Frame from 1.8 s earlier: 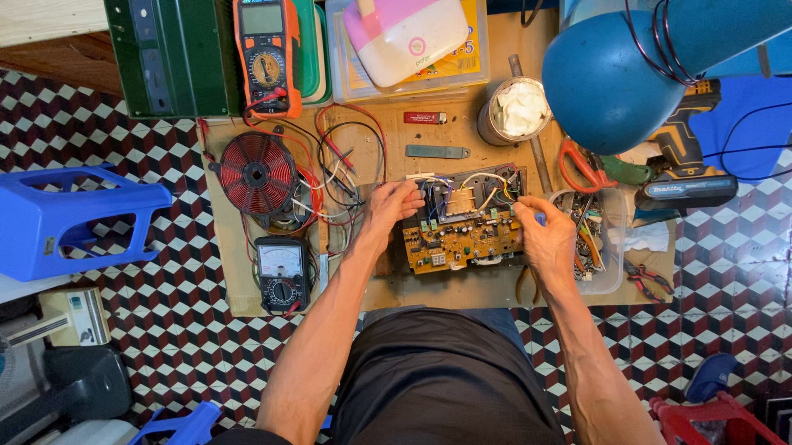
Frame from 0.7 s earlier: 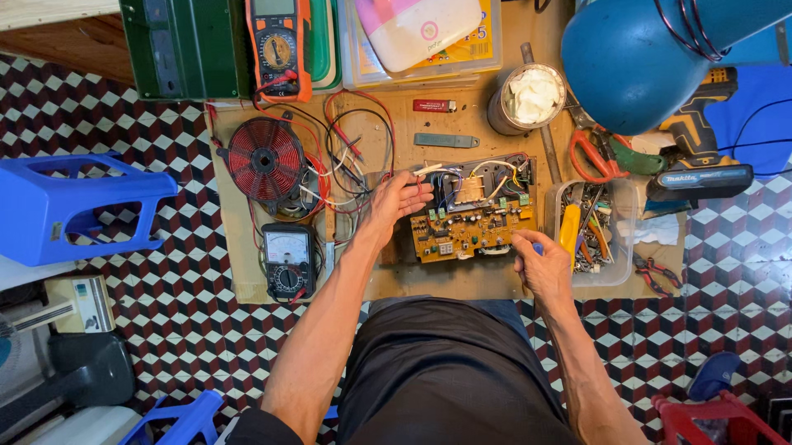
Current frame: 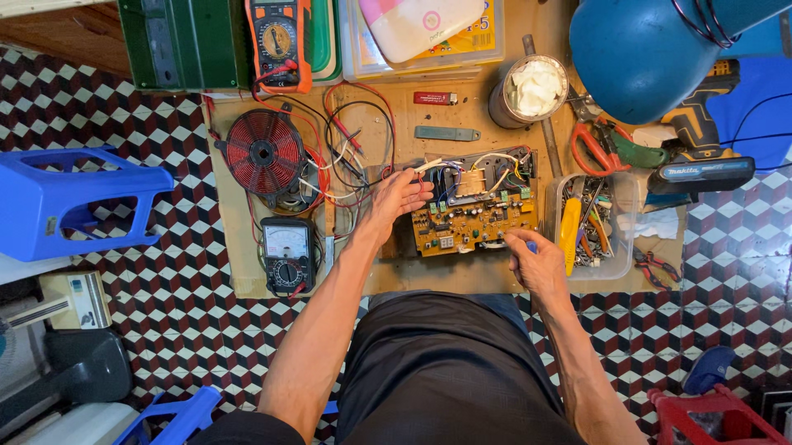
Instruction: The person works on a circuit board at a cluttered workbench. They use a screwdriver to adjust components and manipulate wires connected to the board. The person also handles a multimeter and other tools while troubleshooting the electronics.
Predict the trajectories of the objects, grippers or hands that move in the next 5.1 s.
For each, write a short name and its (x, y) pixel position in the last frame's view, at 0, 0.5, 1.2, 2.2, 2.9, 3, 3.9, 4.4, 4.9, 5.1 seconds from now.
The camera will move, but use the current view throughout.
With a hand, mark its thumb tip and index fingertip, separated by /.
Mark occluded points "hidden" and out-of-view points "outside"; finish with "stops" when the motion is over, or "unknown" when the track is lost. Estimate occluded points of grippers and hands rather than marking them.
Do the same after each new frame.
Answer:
small blue-handled screwdriver: (532, 246) (529, 248) (527, 249) (536, 180) (558, 206) (555, 213) (498, 218) (500, 223) stops
left hand: (409, 170)/(419, 176) (414, 173)/(420, 175) (426, 180)/(420, 169) (422, 180)/(419, 170) (420, 179)/(424, 178) (418, 180)/(426, 183) (432, 180)/(433, 173) (438, 188)/(438, 193) (439, 181)/(440, 183) (440, 175)/(441, 175)
right hand: (508, 238)/(504, 236) (506, 240)/(503, 239) (505, 242)/(502, 241) (516, 174)/(513, 178) (537, 192)/(537, 191) (533, 200)/(530, 202) (473, 212)/(472, 215) (474, 217)/(474, 222) stops

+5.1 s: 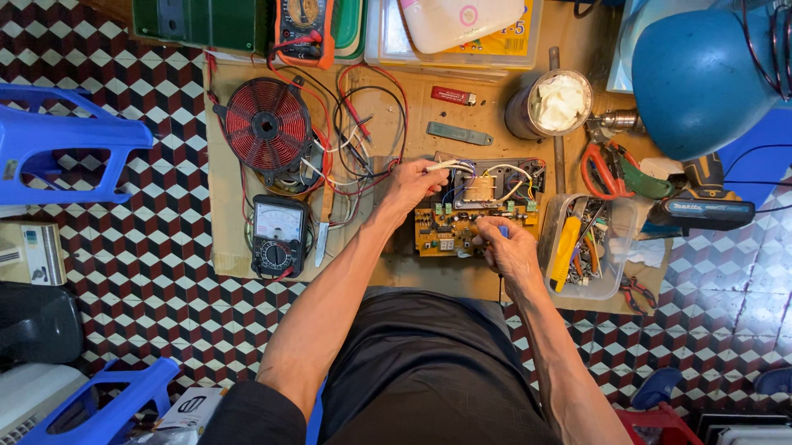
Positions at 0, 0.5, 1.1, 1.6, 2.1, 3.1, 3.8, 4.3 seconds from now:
bundle of white-sleeved wires: (443, 166) (443, 167) (451, 152) (455, 143) (453, 144) (462, 138) (440, 175) (439, 175)
left hand: (446, 171)/(446, 171) (445, 176)/(445, 172) (449, 160)/(452, 163) (452, 149)/(453, 143) (447, 149)/(448, 149) (455, 140)/(451, 148) (434, 189)/(432, 184) (434, 190)/(431, 183)

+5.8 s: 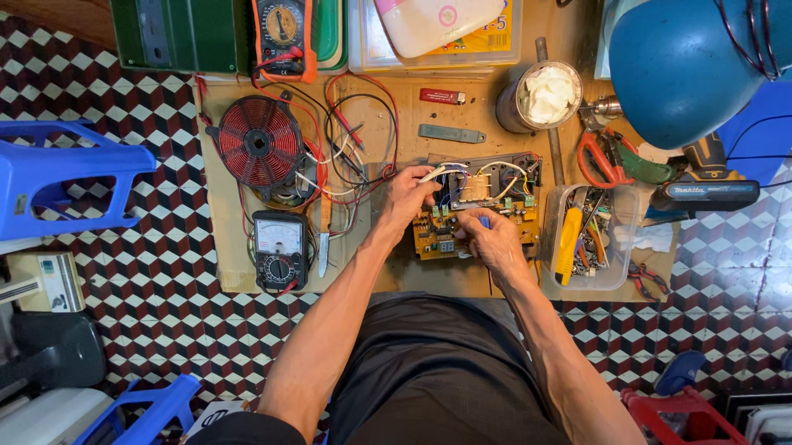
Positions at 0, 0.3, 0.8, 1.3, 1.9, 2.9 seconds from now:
small blue-handled screwdriver: (484, 222) (485, 217) (484, 218) (488, 192) (480, 183) (493, 198)
bundle of white-sleeved wires: (432, 176) (432, 175) (434, 183) (435, 186) (436, 178) (456, 202)
left hand: (436, 185)/(434, 173) (440, 183)/(436, 181) (445, 189)/(440, 184) (444, 191)/(440, 184) (433, 186)/(432, 179) (450, 212)/(453, 199)
right hand: (461, 217)/(459, 222) (462, 211)/(458, 217) (463, 213)/(460, 220) (471, 183)/(474, 173) (460, 175)/(461, 185) (471, 187)/(469, 194)

